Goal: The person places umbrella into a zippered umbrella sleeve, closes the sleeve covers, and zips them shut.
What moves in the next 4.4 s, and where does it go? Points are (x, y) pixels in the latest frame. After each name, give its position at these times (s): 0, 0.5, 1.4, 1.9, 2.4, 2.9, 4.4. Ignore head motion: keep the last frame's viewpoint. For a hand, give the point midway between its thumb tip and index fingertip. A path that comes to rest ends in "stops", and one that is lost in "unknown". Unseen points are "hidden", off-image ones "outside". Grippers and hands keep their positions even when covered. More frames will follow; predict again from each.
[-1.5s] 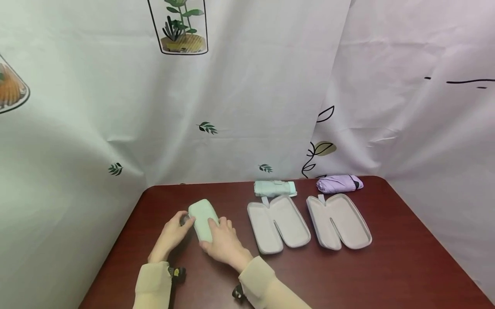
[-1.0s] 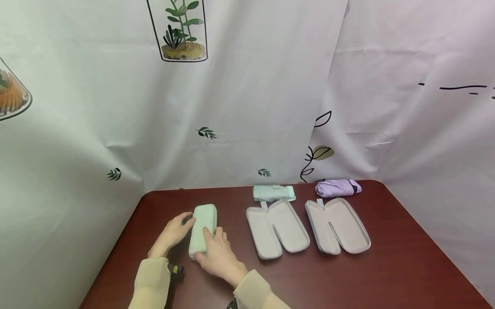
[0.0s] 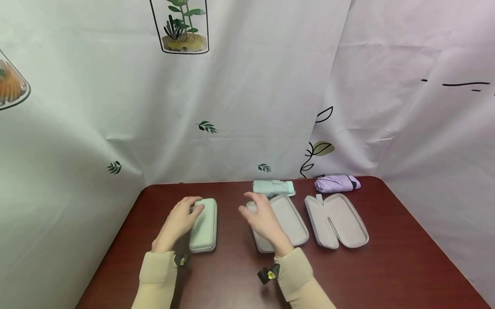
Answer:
left hand: (197, 204) (216, 208) (241, 218) (248, 225) stops
right hand: (238, 202) (263, 189) (271, 181) (275, 184) (277, 181) (270, 181) (273, 180)

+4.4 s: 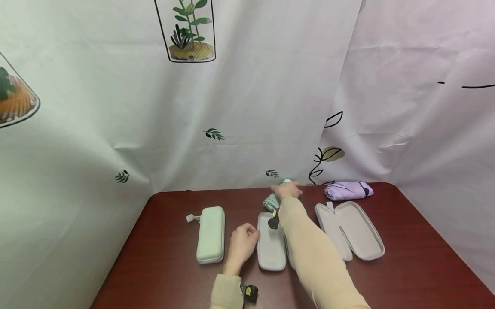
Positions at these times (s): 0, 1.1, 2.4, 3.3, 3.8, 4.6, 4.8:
folded mint green umbrella: (278, 195) (280, 193) (299, 240) (299, 241) stops
right hand: (281, 187) (283, 181) (292, 225) (291, 228) (292, 227) (308, 224) (308, 230)

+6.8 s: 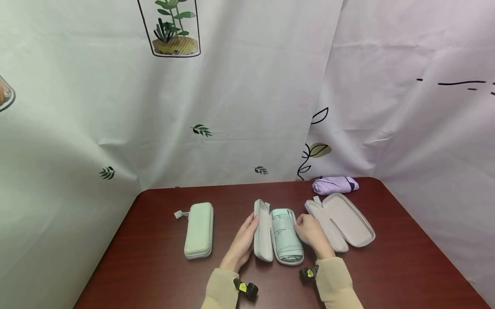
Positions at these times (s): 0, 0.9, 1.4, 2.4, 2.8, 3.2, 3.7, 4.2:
patterned mint green zippered case with strap: (276, 233) (284, 232) (287, 234) stops
left hand: (253, 216) (273, 224) (278, 230) (273, 229) (269, 231) (267, 231) stops
right hand: (296, 228) (296, 228) (297, 223) (289, 227) (289, 225) (282, 218) (283, 227) (287, 237)

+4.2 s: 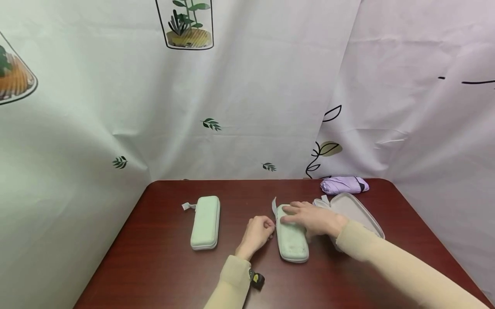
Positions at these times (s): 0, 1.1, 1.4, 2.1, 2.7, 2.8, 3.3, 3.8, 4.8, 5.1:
patterned mint green zippered case with strap: (292, 233) (276, 231) (274, 229) (273, 223) (273, 220) (273, 219) (272, 220) (272, 220) (268, 219) (266, 220)
left hand: (270, 231) (252, 233) (247, 232) (239, 234) (240, 235) (241, 236) (241, 233) (241, 234) (249, 233) (253, 235)
right hand: (293, 235) (278, 234) (276, 233) (272, 230) (268, 225) (267, 224) (275, 225) (278, 226) (273, 228) (268, 229)

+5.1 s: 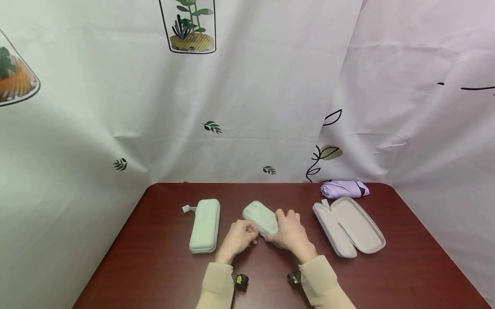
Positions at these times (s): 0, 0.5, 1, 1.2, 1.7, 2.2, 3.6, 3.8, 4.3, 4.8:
left hand: (253, 238) (250, 239) (247, 237) (247, 237) (245, 236) (242, 234) (238, 234) (238, 233) (237, 238) (239, 239)
right hand: (269, 233) (264, 234) (273, 220) (273, 220) (269, 226) (262, 233) (264, 233) (266, 232) stops

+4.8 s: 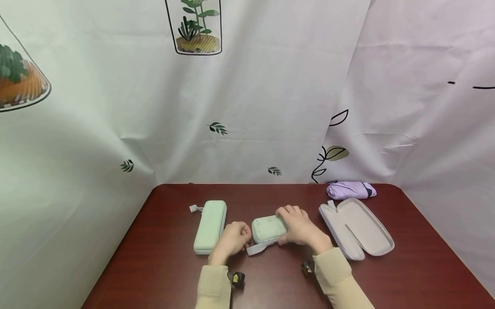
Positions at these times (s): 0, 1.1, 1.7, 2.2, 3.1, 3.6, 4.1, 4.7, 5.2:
left hand: (244, 240) (251, 237) (253, 237) (253, 227) (252, 213) (252, 210) (254, 210) (265, 206) (290, 210)
right hand: (275, 232) (281, 230) (279, 231) (279, 227) (277, 227) (272, 231) (274, 232) (297, 208) (325, 192)

